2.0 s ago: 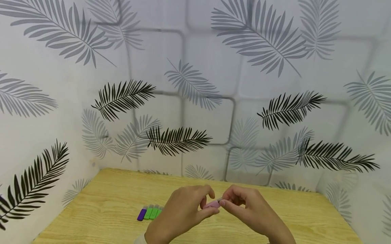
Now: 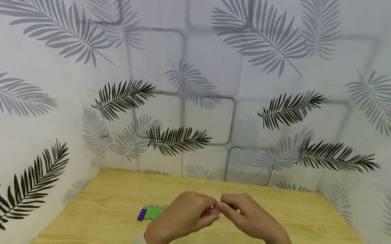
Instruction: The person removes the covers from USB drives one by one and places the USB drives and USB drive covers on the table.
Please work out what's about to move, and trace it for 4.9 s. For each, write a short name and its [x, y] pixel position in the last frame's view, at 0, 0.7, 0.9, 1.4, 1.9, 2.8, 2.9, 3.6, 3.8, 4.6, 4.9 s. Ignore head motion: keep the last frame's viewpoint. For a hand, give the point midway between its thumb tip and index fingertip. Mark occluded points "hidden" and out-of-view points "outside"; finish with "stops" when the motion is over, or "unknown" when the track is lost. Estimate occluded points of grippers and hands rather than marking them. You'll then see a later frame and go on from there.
pink USB drive: [214, 210] [214, 210] [212, 206] [212, 206] [211, 209] [213, 209] [213, 206] [209, 201] [208, 197] [185, 181] [180, 181]
clear USB cover: hidden hidden hidden hidden hidden hidden hidden [217, 198] [219, 195] [246, 189] [257, 191]
left hand: [214, 209] [215, 207] [216, 204] [214, 204] [213, 205] [214, 205] [213, 204] [212, 198] [212, 195] [191, 177] [185, 177]
right hand: [220, 204] [221, 204] [220, 200] [219, 200] [220, 201] [221, 200] [221, 200] [217, 192] [217, 190] [241, 185] [252, 186]

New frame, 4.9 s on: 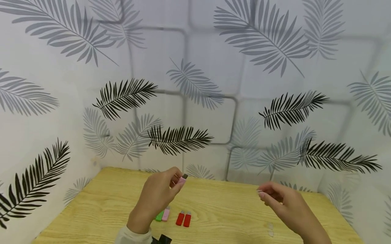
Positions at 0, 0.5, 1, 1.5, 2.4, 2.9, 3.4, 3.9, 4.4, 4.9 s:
pink USB drive: [181, 181] [178, 187] [177, 195] [174, 204] [172, 217] stops
clear USB cover: [258, 191] [268, 190] [270, 200] [270, 208] [270, 217] [270, 219] [270, 219] [270, 220] [270, 219] hidden
left hand: [186, 176] [182, 181] [182, 186] [179, 196] [176, 206] [177, 207] [177, 207] [178, 207] [178, 206] [170, 201]
right hand: [253, 186] [262, 186] [264, 195] [265, 202] [266, 209] stops

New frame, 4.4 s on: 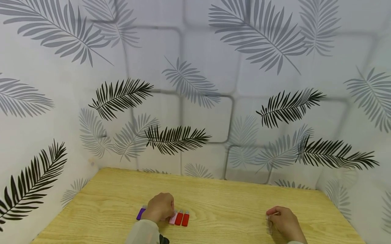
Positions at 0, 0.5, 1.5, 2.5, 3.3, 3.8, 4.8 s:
pink USB drive: hidden [164, 214] [168, 210] [188, 203] [195, 206] [200, 208] [207, 206]
clear USB cover: hidden [166, 207] [170, 206] [193, 201] [202, 204] [208, 207] hidden
left hand: [176, 206] [169, 200] [169, 203] [190, 198] [198, 202] [204, 205] [213, 201]
right hand: [262, 208] [263, 206] [264, 205] [242, 182] [216, 192] [206, 201] [211, 200]

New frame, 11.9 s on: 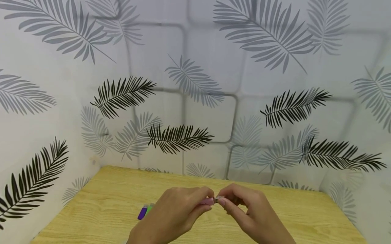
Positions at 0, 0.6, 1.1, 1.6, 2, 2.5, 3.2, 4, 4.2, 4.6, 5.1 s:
pink USB drive: [208, 201] [207, 197] [204, 196] [191, 186] [177, 191] [171, 198] [170, 202] [169, 211] [168, 212] [169, 216] [169, 216]
clear USB cover: [219, 199] [253, 187] [273, 187] [274, 186] [276, 190] [275, 200] [273, 208] [270, 212] stops
left hand: [212, 198] [211, 193] [208, 192] [194, 184] [183, 186] [176, 191] [175, 195] [172, 201] [172, 203] stops
right hand: [218, 193] [249, 183] [267, 183] [268, 180] [270, 186] [270, 195] [268, 202] [266, 204] stops

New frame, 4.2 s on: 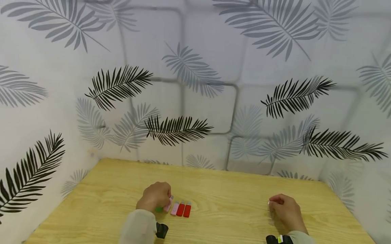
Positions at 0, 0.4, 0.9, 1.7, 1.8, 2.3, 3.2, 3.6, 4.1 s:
left hand: [172, 195] [173, 196] [172, 197] [170, 195] [171, 195] [172, 196] [164, 196] stops

